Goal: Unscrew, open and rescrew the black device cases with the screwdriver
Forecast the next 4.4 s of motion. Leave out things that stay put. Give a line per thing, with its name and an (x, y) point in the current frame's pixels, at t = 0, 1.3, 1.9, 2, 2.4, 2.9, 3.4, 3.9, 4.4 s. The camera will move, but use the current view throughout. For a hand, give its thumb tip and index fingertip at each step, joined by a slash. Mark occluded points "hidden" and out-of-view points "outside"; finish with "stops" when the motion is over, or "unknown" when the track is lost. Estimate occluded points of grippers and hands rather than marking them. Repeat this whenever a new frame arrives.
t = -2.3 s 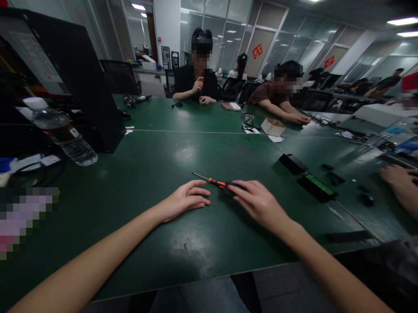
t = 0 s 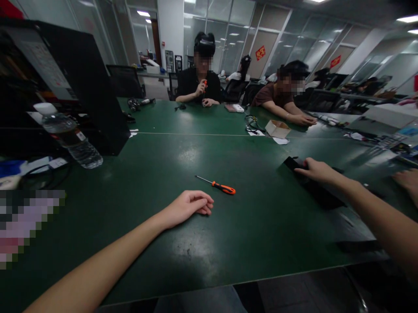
orange and black screwdriver: (219, 186) (219, 161) (221, 167) (220, 168) (217, 169) (217, 169) (216, 168) (215, 170) (214, 174)
black device case with green circuit board: (295, 166) (204, 196) stops
left hand: (212, 201)/(213, 205) (206, 200)/(205, 190) (203, 201)/(209, 188) (203, 201)/(210, 188) (203, 202)/(209, 188) (204, 203)/(211, 189) (204, 203)/(210, 189) (206, 205)/(207, 190) (206, 206)/(207, 190)
right hand: (290, 162)/(304, 167) (220, 160)/(222, 160) (221, 161)/(223, 163) (219, 163)/(222, 165) (216, 164)/(219, 165) (217, 164)/(220, 165) (216, 170)/(214, 168) (214, 172)/(204, 170) (214, 168)/(210, 171)

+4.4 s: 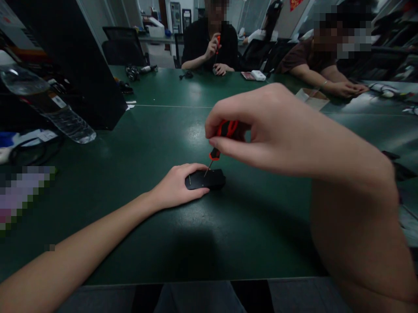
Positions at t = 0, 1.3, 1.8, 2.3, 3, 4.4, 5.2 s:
orange and black screwdriver: (217, 150) (205, 168) (205, 170) (257, 166) (254, 168) (247, 168) (242, 170)
black case lid: (205, 178) (196, 180) (198, 183) stops
left hand: (208, 190)/(210, 172) (205, 188)/(206, 178) (199, 191)/(203, 179) (209, 192)/(208, 175) (209, 192)/(209, 175) (209, 192)/(208, 177) (208, 191)/(205, 175)
right hand: (217, 141)/(212, 145) (207, 165)/(195, 169) (201, 159)/(213, 163) (261, 150)/(272, 167) (257, 153)/(269, 171) (242, 157)/(257, 173) (234, 153)/(253, 171)

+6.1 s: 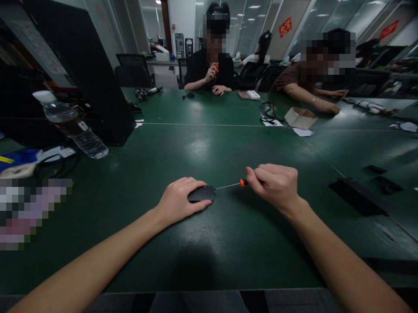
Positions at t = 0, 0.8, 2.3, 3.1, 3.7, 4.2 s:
orange and black screwdriver: (246, 182) (246, 181) (242, 188) (234, 186) (219, 190) (219, 187)
right hand: (247, 169)/(260, 185) (246, 168)/(259, 184) (238, 183)/(257, 188) (223, 176)/(236, 185) (221, 195)/(218, 188) (223, 189)/(217, 183)

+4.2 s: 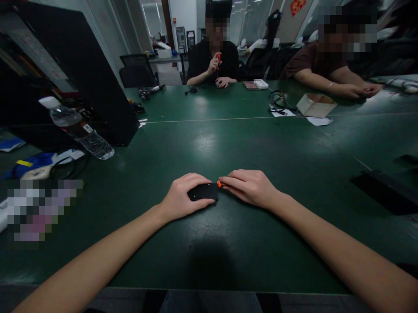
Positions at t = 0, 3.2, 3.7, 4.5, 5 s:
orange and black screwdriver: (222, 184) (227, 196) stops
black device case with green circuit board: (203, 193) (195, 209) (198, 206) (188, 206) (249, 144)
black case lid: (203, 190) (204, 194) (206, 193) (175, 165) (185, 171)
left hand: (213, 202)/(212, 184) (210, 204)/(215, 185) (211, 205)/(214, 185) (171, 152)/(187, 157) (184, 160)/(198, 163)

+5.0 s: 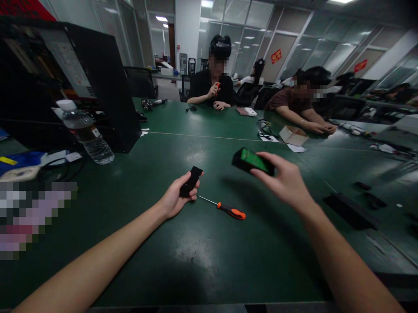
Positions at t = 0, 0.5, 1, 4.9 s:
black device case with green circuit board: (253, 163) (314, 177) (319, 180) (319, 180)
black case lid: (191, 182) (206, 188) (208, 205) hidden
left hand: (192, 172)/(202, 175) (209, 197)/(213, 182) (215, 220)/(223, 194) unknown
right hand: (252, 170)/(254, 156) (306, 171)/(327, 182) (216, 216)/(205, 202) (308, 160)/(312, 159)

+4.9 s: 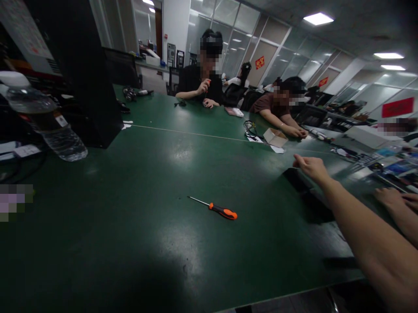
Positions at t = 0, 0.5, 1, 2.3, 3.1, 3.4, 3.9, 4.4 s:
orange and black screwdriver: (216, 209) (216, 209) (216, 209) (217, 192) (221, 179) (216, 176) (214, 170) (216, 169)
black device case: (317, 207) (317, 207) (320, 205) (205, 209) (201, 205) (200, 203) (200, 199) (201, 200)
right hand: (288, 162)/(292, 161) (284, 166)/(289, 167) (310, 196)/(319, 197) (229, 198)/(225, 194) (233, 168)/(232, 167) (231, 168)/(228, 165) (230, 167)/(229, 166) (232, 162)/(229, 160)

